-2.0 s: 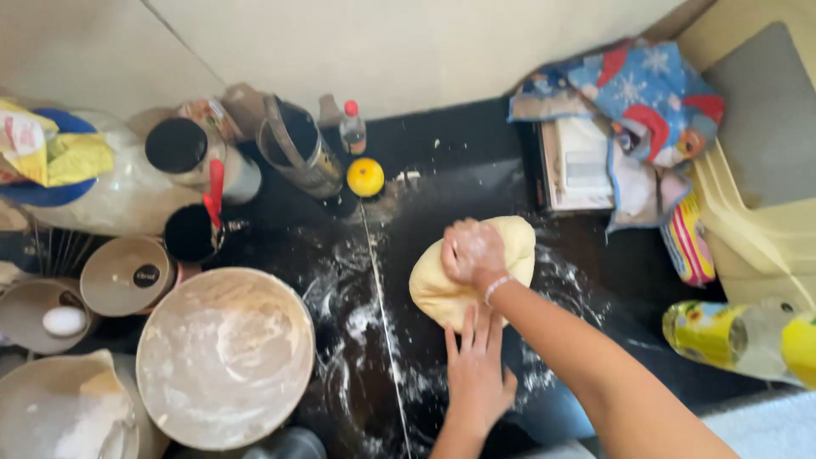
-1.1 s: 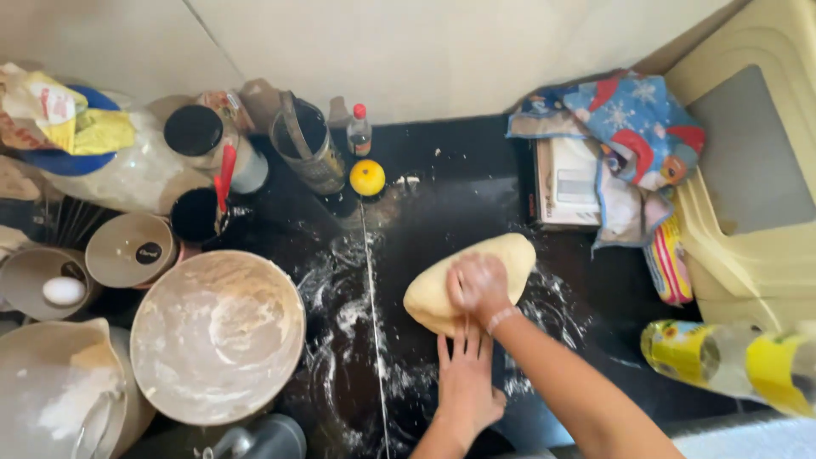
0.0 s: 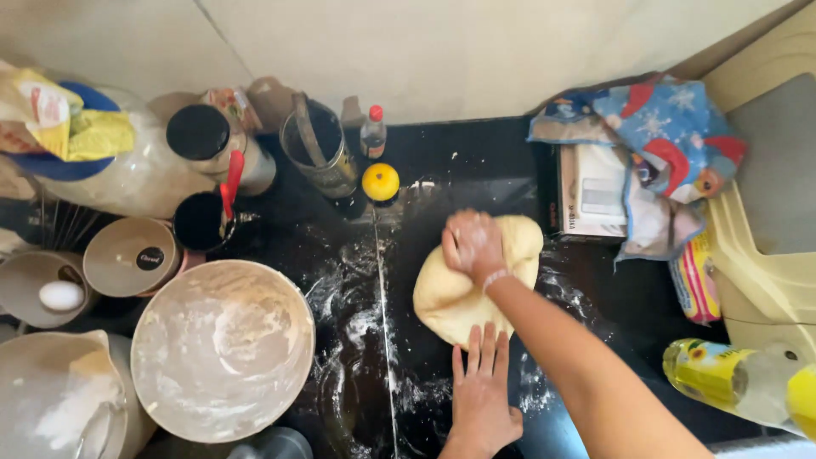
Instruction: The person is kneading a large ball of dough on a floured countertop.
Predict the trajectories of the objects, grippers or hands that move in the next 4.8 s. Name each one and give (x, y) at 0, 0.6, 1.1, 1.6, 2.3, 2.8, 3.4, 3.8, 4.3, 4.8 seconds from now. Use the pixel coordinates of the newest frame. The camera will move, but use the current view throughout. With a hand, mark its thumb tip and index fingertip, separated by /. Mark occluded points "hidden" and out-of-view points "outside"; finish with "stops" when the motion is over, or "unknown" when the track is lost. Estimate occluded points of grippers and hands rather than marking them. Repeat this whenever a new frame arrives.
pale yellow dough ball: (476, 279) (496, 321) (473, 280) (485, 313) (488, 279) (474, 317) (478, 331) (460, 311) (460, 335) (456, 291)
left hand: (510, 413)/(502, 332) (510, 421)/(507, 356) (510, 408)/(501, 337) (494, 415)/(492, 357) (487, 341)/(471, 314) (501, 395)/(479, 366) (496, 390)/(471, 362) (492, 398)/(467, 364) (491, 427)/(484, 372) (491, 399)/(495, 354)
right hand: (447, 233)/(457, 241) (486, 333)/(492, 347) (433, 215)/(441, 224) (469, 307)/(475, 324) (506, 208)/(512, 225) (450, 243)/(457, 249) (458, 307)/(480, 340) (452, 214)/(457, 228) (446, 286)/(464, 294) (423, 215)/(432, 218)

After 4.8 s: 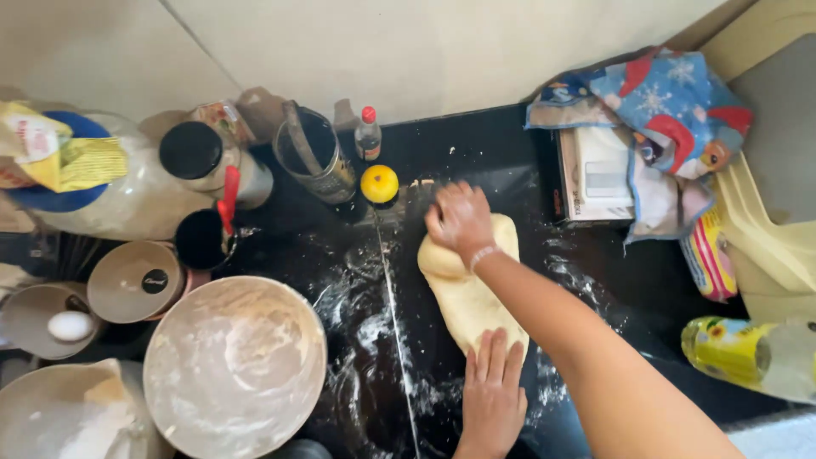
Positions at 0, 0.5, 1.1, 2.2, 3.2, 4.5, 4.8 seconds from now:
pale yellow dough ball: (474, 283) (494, 307) (477, 285) (466, 301) (452, 303) (494, 324) (508, 313)
left hand: (520, 390)/(520, 344) (523, 397)/(520, 351) (519, 398)/(521, 346) (512, 404)/(511, 341) (508, 399)/(495, 336) (458, 284)/(437, 262) (518, 340)/(486, 305)
right hand: (434, 209)/(443, 211) (490, 291)/(501, 317) (447, 186)/(459, 193) (469, 215)/(482, 242) (482, 296)/(481, 272) (490, 278)/(477, 268) (521, 318)/(509, 290)

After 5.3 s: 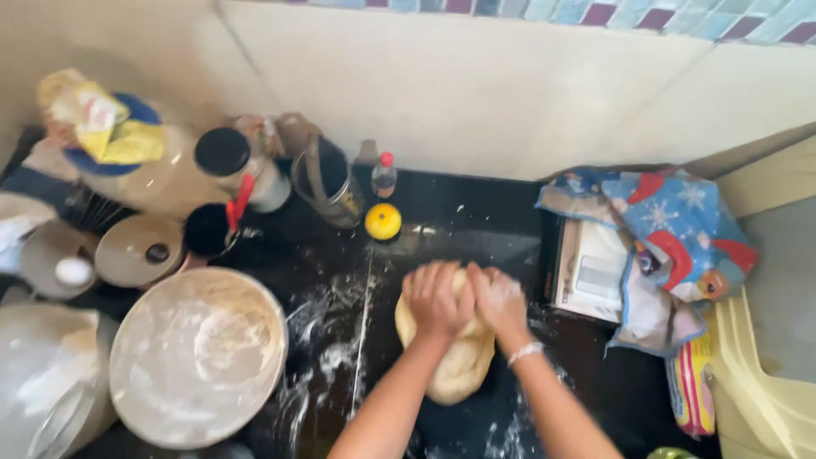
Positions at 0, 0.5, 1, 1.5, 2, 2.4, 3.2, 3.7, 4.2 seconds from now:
pale yellow dough ball: (447, 334) (454, 344) (467, 395) (474, 312) (444, 333) (446, 417) (460, 301) (459, 350) (429, 404)
left hand: (467, 284)/(460, 265) (460, 259)/(447, 284) (475, 416)/(467, 371) (483, 248)/(477, 253) (472, 262)/(448, 276) outside (474, 243)/(452, 226) (454, 357)/(418, 322) (364, 402)/(354, 365)
right hand: (464, 266)/(474, 281) (493, 309)/(497, 328) (483, 411)/(481, 371) (489, 280)/(500, 276) (470, 337)/(492, 325) outside/(443, 426) (484, 247)/(485, 246) (468, 363)/(505, 315) (530, 412)/(533, 387)

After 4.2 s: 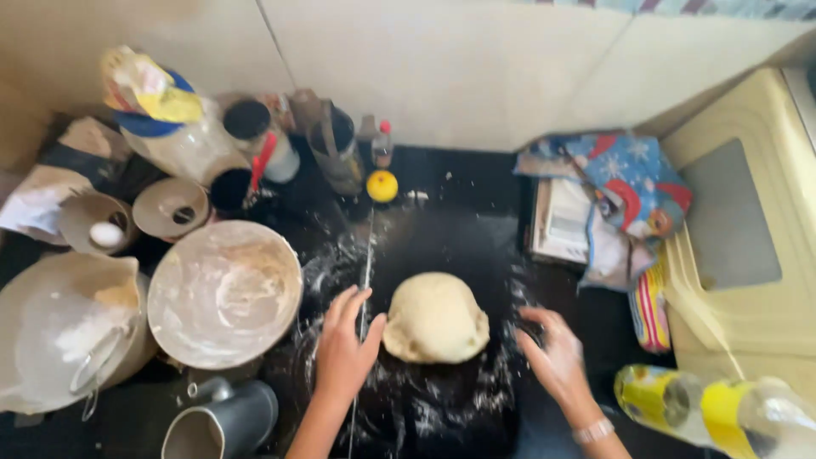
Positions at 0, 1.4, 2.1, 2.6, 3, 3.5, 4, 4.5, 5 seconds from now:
pale yellow dough ball: (435, 319) (491, 294) (447, 308) (428, 329) (425, 300) (434, 258) (438, 324) (443, 330) (439, 277)
left hand: (380, 318)/(370, 292) (441, 325)/(447, 323) (415, 260)/(423, 278) (431, 305)/(437, 301) (431, 295)/(437, 284) (443, 208)/(430, 192) (445, 284)/(441, 277) (453, 342)/(443, 306) (430, 239)/(427, 224)
right hand: (519, 334)/(521, 316) (496, 343)/(547, 310) (471, 330)/(472, 318) (443, 312)/(436, 285) (445, 296)/(441, 273) (448, 218)/(446, 209) (447, 295)/(444, 284) (458, 337)/(452, 311) (450, 238)/(447, 226)

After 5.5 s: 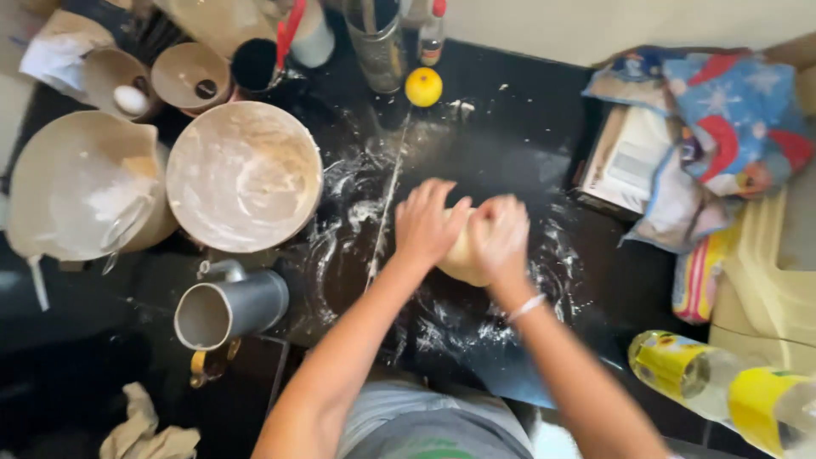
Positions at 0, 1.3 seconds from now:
left hand: (466, 206)/(454, 186) (453, 185)/(443, 186)
right hand: (479, 212)/(482, 215) (512, 228)/(511, 227)

